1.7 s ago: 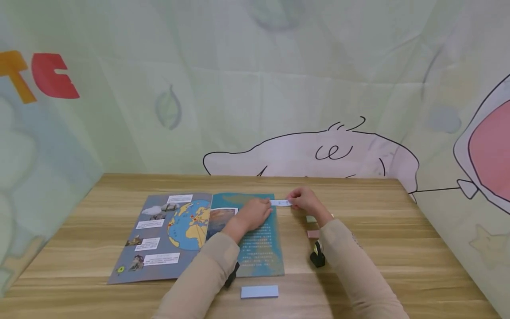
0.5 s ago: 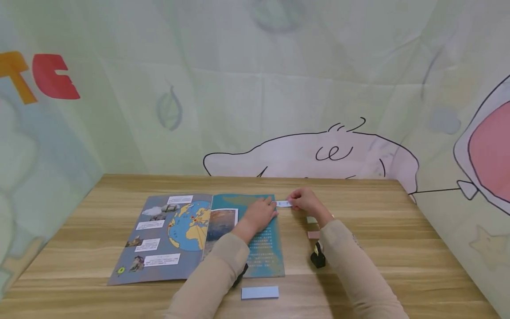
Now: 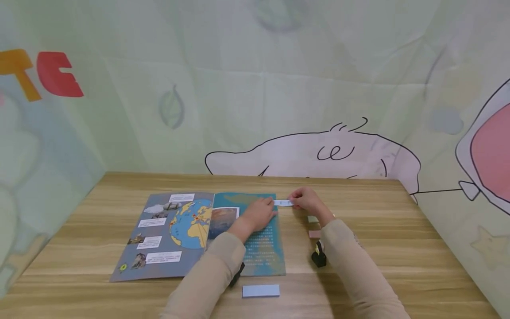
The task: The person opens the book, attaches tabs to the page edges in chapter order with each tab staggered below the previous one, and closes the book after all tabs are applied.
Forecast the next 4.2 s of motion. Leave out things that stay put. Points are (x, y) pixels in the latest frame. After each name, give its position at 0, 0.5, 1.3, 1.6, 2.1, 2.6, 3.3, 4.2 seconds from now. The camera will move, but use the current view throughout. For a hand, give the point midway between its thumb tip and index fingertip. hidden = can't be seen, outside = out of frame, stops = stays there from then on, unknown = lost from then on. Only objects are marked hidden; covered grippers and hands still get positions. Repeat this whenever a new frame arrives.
left hand: (266, 206) (266, 209) (258, 211) (244, 211) (237, 231) (238, 256) (237, 261) (237, 261)
right hand: (280, 199) (279, 199) (288, 191) (286, 194) (280, 214) (276, 236) (274, 238) (272, 236)

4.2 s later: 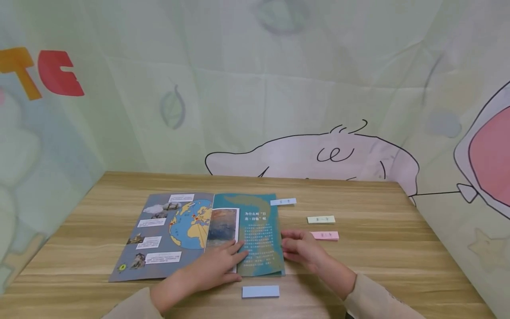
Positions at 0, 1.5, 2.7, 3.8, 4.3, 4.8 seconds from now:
light blue labeled sticky tab: (283, 202) (275, 188) (221, 179) (150, 190) (140, 203) (140, 203)
left hand: (237, 262) (258, 228) (220, 222) (143, 225) (130, 231) unknown
right hand: (272, 237) (262, 231) (234, 233) (196, 262) (193, 275) (191, 278)

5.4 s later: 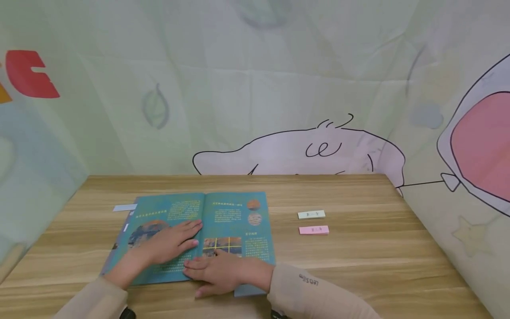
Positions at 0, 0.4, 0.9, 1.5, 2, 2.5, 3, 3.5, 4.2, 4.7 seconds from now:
left hand: (193, 231) (196, 216) (199, 203) (199, 204) (211, 222) (225, 250) (225, 261) stops

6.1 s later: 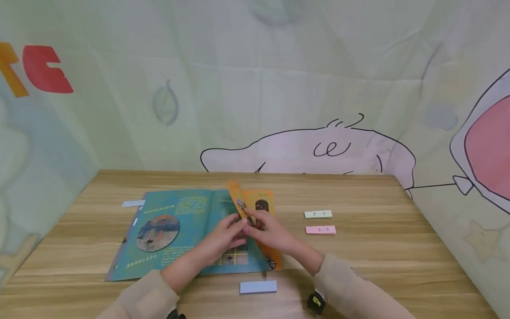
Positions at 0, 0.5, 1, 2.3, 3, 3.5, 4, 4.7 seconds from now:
left hand: (237, 217) (233, 221) (209, 217) (148, 212) (131, 218) (192, 222) (201, 209) (201, 200)
right hand: (234, 217) (229, 223) (223, 225) (193, 247) (191, 260) stops

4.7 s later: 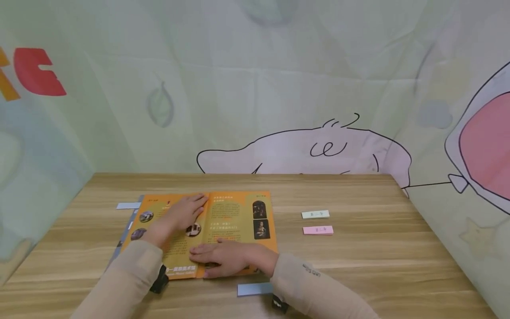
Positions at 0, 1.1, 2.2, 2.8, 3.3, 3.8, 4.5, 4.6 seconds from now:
left hand: (198, 202) (221, 238) (224, 261) (223, 261) unknown
right hand: (188, 264) (239, 224) (262, 221) (264, 218) (264, 215) (262, 217) (253, 209) (250, 209)

